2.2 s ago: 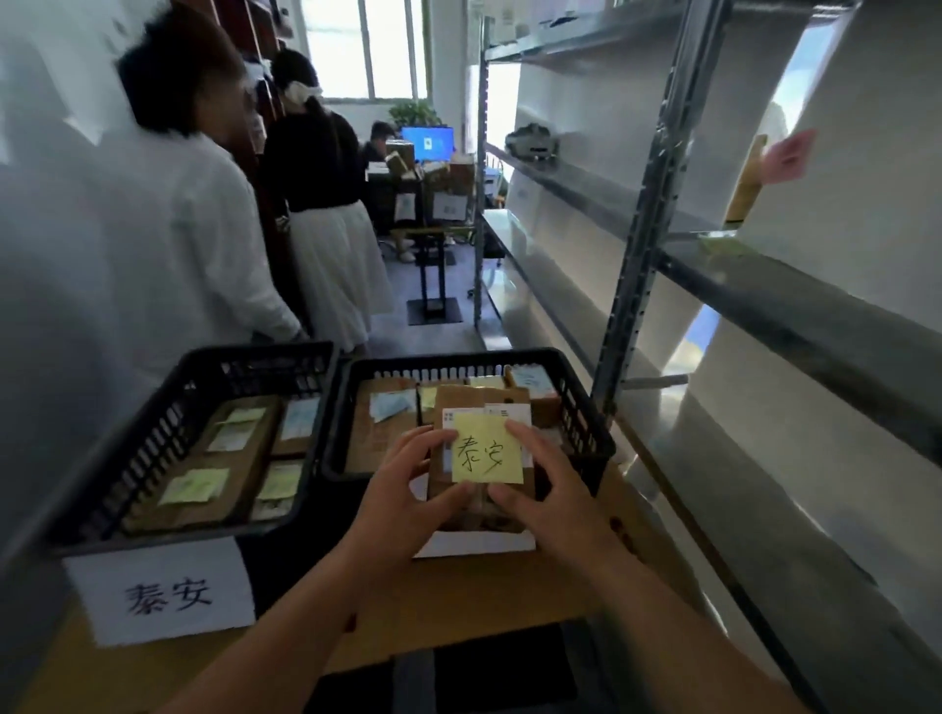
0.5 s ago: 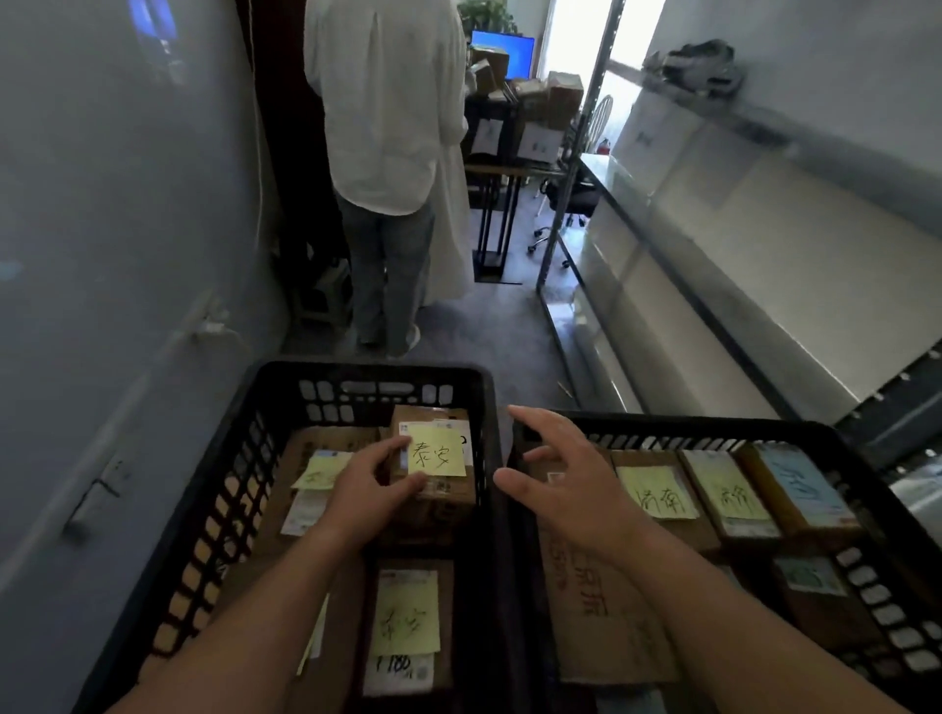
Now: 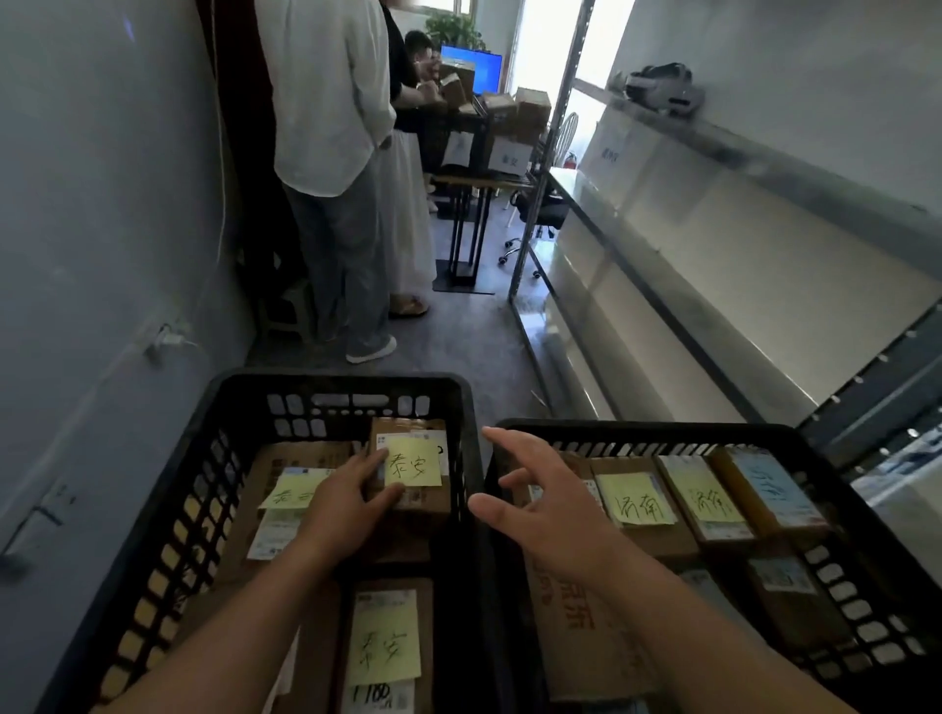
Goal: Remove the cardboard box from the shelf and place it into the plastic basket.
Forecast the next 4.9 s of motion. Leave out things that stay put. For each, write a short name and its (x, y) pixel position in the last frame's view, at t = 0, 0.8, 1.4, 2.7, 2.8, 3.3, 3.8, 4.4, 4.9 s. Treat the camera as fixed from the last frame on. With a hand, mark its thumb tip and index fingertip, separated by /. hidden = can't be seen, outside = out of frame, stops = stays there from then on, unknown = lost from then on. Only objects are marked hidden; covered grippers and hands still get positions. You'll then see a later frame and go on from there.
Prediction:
left hand: (398, 483)/(383, 443) (589, 633)/(588, 457) outside unknown
right hand: (472, 508)/(482, 426) (707, 629)/(724, 487) outside unknown

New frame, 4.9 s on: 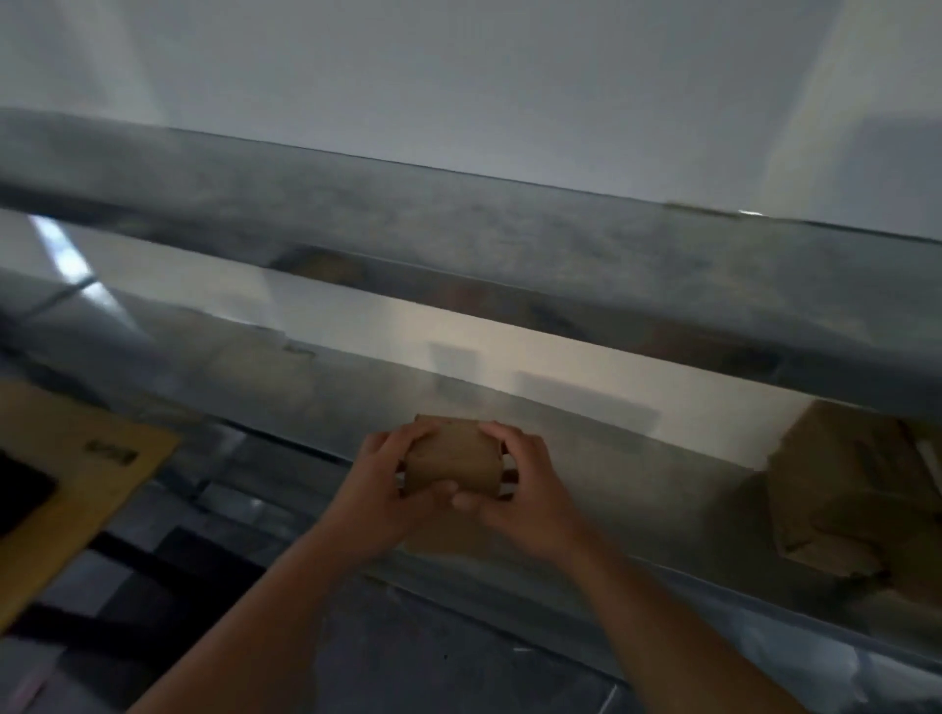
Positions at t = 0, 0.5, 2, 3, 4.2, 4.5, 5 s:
small cardboard box with blue note: (453, 474) (62, 523) hidden hidden outside outside outside
left hand: (453, 489)/(436, 428) (0, 521)/outside unknown
right hand: (451, 497)/(476, 427) (78, 505)/(60, 467) unknown

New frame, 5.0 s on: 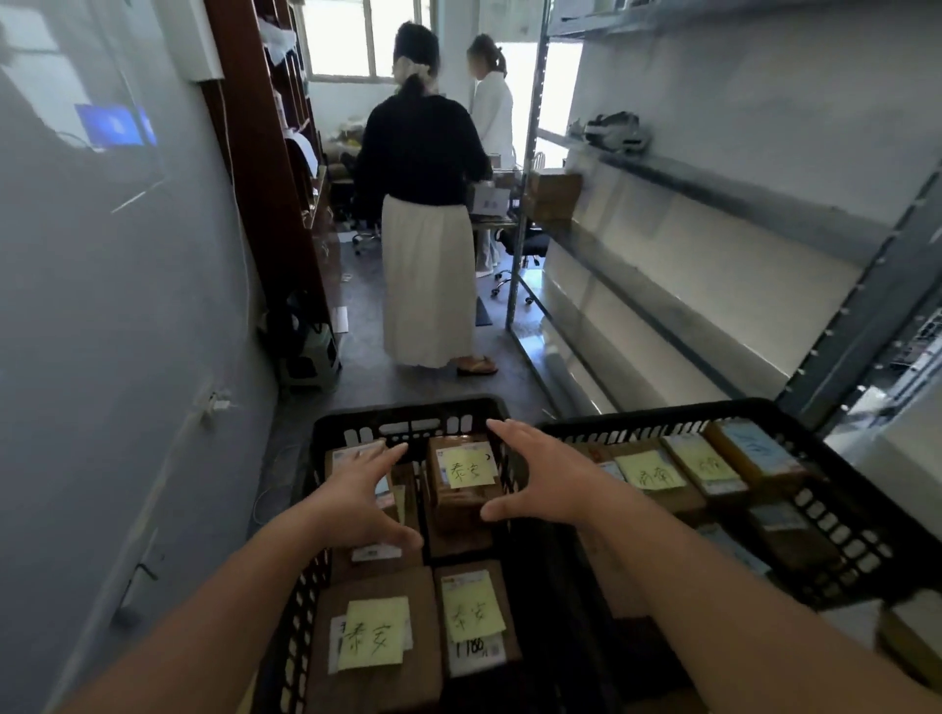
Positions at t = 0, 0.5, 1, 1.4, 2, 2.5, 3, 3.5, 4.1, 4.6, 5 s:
left hand: (421, 541)/(402, 437) (643, 609)/(611, 452) outside unknown
right hand: (481, 516)/(487, 413) (718, 602)/(724, 468) outside unknown

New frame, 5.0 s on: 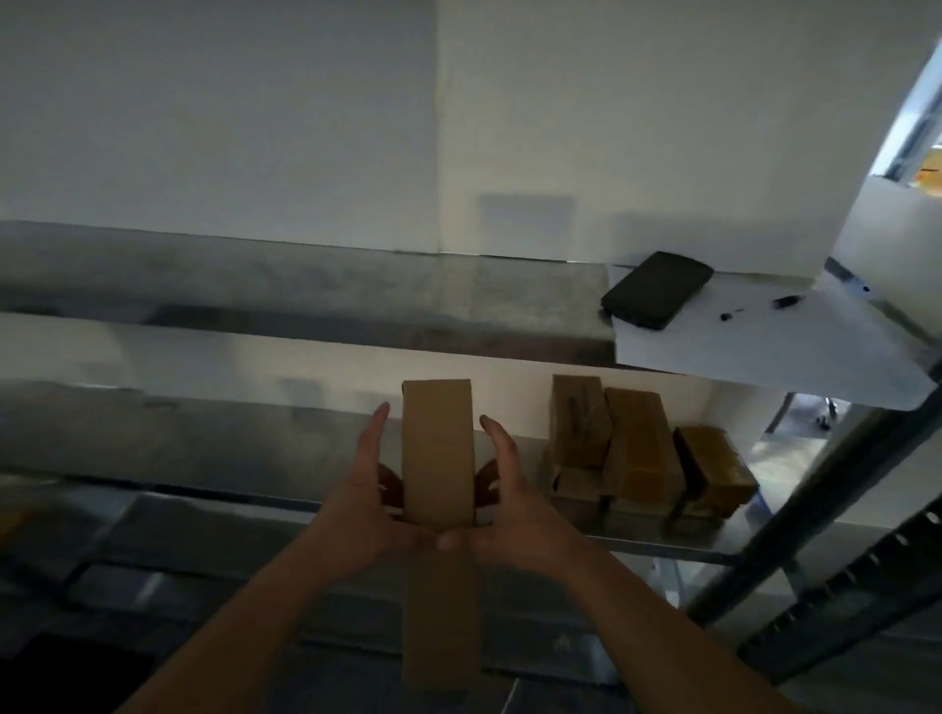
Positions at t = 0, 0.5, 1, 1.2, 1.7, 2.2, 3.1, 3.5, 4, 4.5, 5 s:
long cardboard box with blue note: (440, 523) (63, 557) outside outside outside outside outside outside outside outside outside
left hand: (442, 541)/(390, 406) (72, 508)/(91, 461) outside outside outside outside outside outside outside outside outside
right hand: (430, 539)/(478, 411) (124, 490)/(189, 444) outside outside outside outside outside outside outside outside outside

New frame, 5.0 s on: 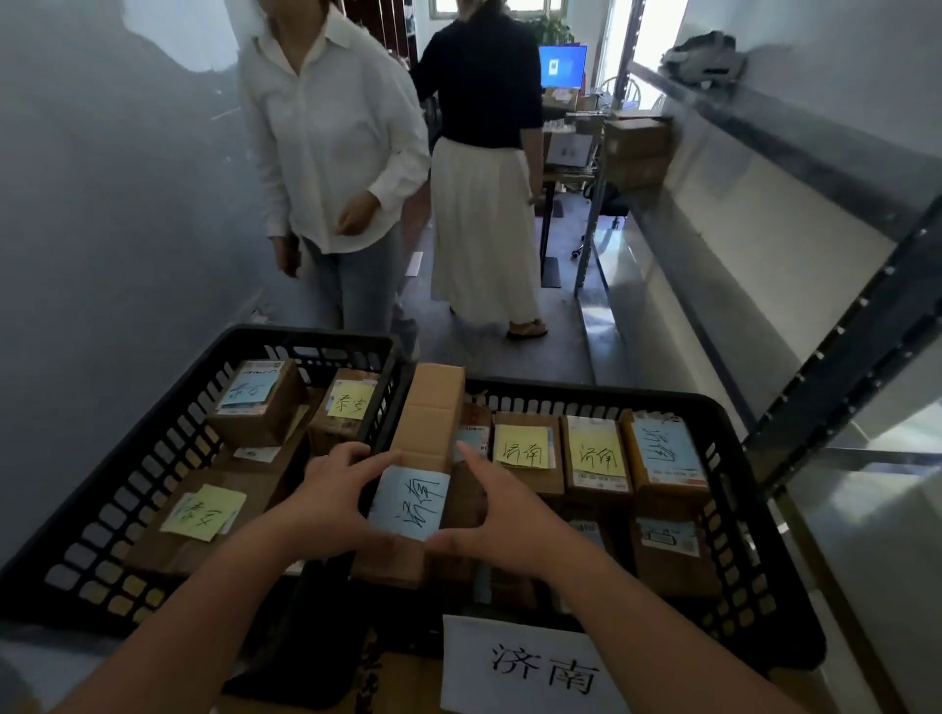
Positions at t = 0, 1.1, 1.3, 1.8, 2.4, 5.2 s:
left hand: (404, 541)/(403, 444) outside/(551, 468) outside/(612, 534) unknown
right hand: (420, 548)/(459, 436) outside/(683, 499) outside/(774, 613) unknown

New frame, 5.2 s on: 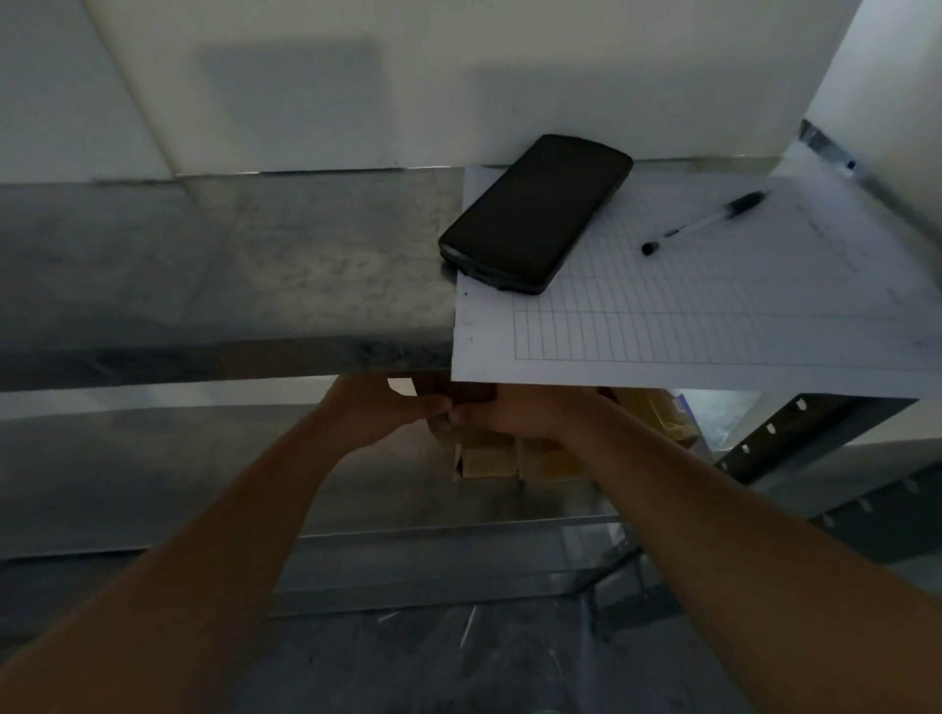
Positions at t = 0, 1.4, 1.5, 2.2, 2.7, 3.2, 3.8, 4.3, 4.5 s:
taped cardboard box with yellow note and white label: (464, 400) outside outside hidden hidden hidden hidden hidden hidden
left hand: (451, 408)/(427, 372) outside outside unknown
right hand: (445, 409)/(451, 391) outside outside outside unknown

